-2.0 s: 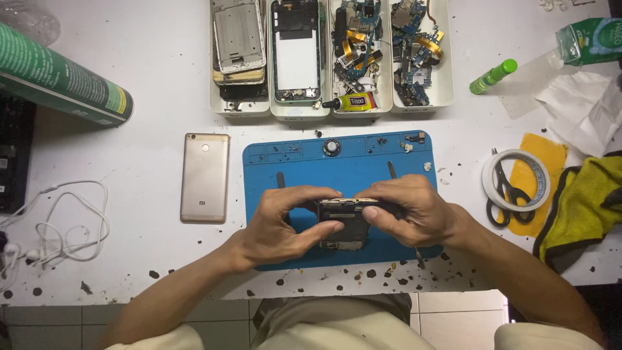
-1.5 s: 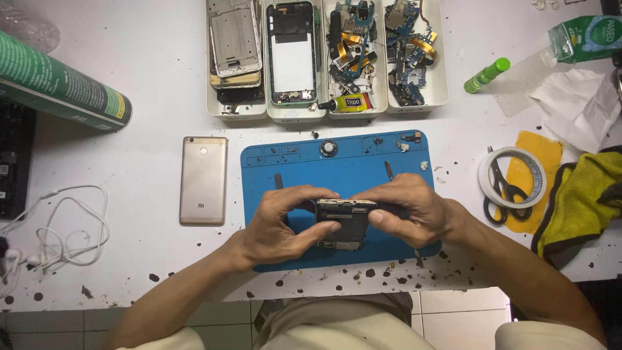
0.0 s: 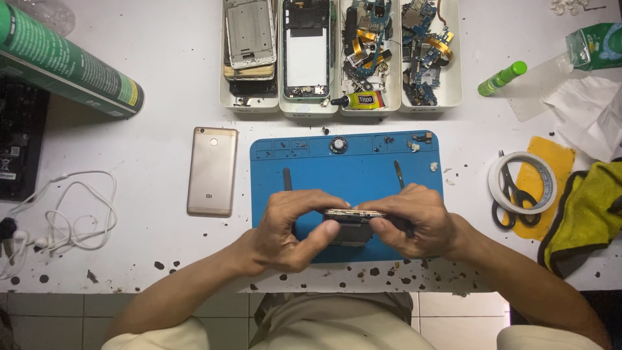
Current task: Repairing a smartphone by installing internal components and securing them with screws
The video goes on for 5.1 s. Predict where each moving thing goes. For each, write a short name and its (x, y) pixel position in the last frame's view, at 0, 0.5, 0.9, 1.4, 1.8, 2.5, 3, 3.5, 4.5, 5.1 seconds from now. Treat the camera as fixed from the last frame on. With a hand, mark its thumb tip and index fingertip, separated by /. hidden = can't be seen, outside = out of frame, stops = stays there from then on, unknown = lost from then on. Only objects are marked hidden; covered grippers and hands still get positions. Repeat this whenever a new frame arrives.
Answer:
opened smartphone with exposed black battery: (351, 227) (360, 234) (351, 227) (348, 213) (344, 205) stops
small black precision screwdriver: (399, 225) (399, 234) (399, 228) (400, 198) (396, 182) (380, 174) (380, 174) (383, 184) (414, 154) (379, 152)
left hand: (335, 218)/(352, 207) (345, 230)/(359, 226) (346, 225)/(357, 212) (337, 196)/(348, 185) (328, 178)/(341, 165) (331, 187)/(326, 158) (331, 182)/(326, 157) (310, 177)/(335, 168) (278, 202)/(289, 204) (265, 190)/(282, 192)
right hand: (372, 218)/(350, 207) (367, 239)/(349, 223) (367, 223)/(349, 209) (379, 187)/(355, 182) (366, 183)/(356, 166) (357, 173)/(356, 157) (358, 169)/(355, 158) (366, 180)/(360, 170) (422, 145)/(416, 141) (380, 151)/(377, 148)

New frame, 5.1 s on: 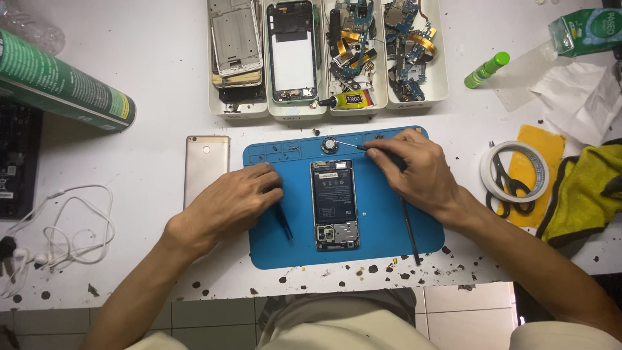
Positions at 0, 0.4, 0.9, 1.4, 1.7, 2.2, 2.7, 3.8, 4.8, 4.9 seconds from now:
left hand: (261, 193)/(278, 194) (319, 174)/(328, 153) (322, 177)/(326, 153) stops
right hand: (371, 148)/(368, 145) (361, 155)/(359, 151) stops

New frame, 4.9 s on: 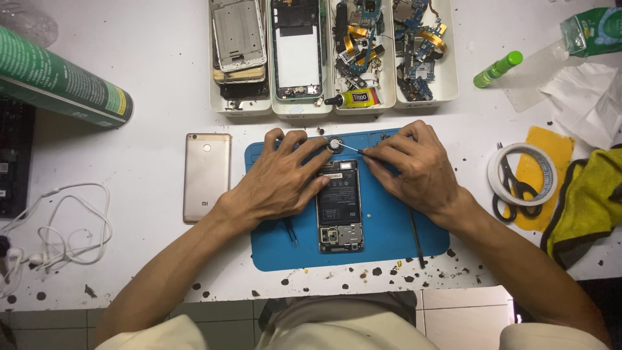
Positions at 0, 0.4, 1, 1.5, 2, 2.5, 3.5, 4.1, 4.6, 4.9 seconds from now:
small black precision screwdriver: (368, 155) (387, 149) (404, 167) (401, 163) (406, 151) (411, 134) (409, 139) (408, 139) (393, 146) (386, 150)
left hand: (329, 177)/(332, 154) (328, 178)/(331, 155) (327, 198)/(310, 198) unknown
right hand: (366, 155)/(367, 153) (386, 153)/(385, 148) (387, 165)/(381, 157) (387, 171)/(381, 157) (395, 157)/(392, 147) (403, 132)/(401, 127) (397, 137)/(397, 132) (397, 136)/(398, 131) (393, 146)/(392, 138) (386, 153)/(384, 144)

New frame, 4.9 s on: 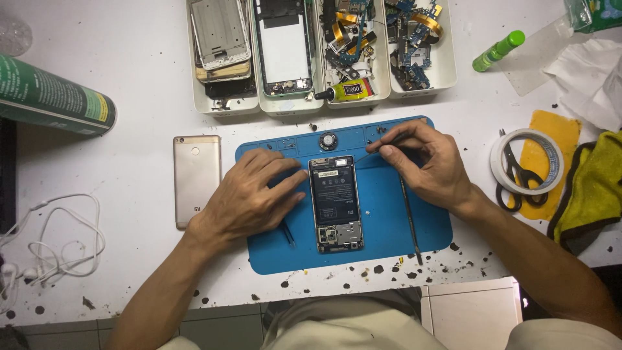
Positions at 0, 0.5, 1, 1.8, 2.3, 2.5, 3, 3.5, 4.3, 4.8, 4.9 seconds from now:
left hand: (304, 192)/(306, 176) (313, 209)/(321, 183) stops

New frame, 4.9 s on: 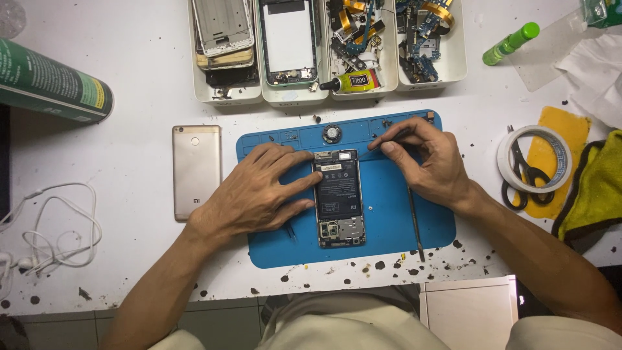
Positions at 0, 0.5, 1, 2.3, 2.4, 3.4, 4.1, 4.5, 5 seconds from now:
small black precision screwdriver: (384, 142) (383, 142) (382, 142) (371, 157) (370, 156) (362, 151) stops
left hand: (315, 204)/(324, 176) (314, 204)/(324, 176) (315, 204)/(323, 176) (314, 204)/(323, 176) (315, 204)/(323, 176) (314, 203)/(323, 176) (322, 217)/(327, 189) (324, 217)/(327, 190) (323, 220)/(330, 194)
right hand: (386, 143)/(382, 137) (384, 145)/(381, 138) (383, 144)/(380, 138) (365, 158)/(358, 150) (366, 158)/(357, 150) (367, 155)/(352, 140) (364, 158)/(352, 149) stops

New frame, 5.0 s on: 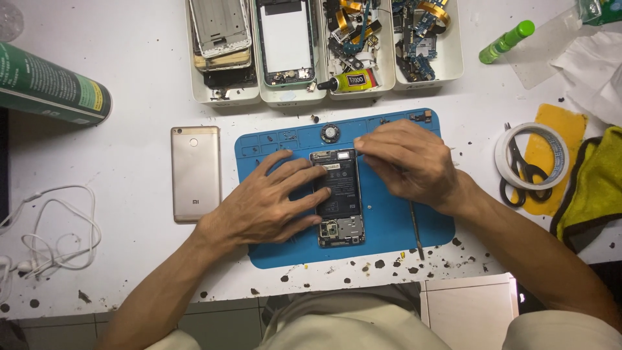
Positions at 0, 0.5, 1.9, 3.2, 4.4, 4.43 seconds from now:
right hand: (364, 154)/(353, 148) (364, 154)/(357, 147) (365, 153)/(356, 147) (360, 155)/(353, 146) (369, 146)/(364, 136) (369, 146)/(364, 137)

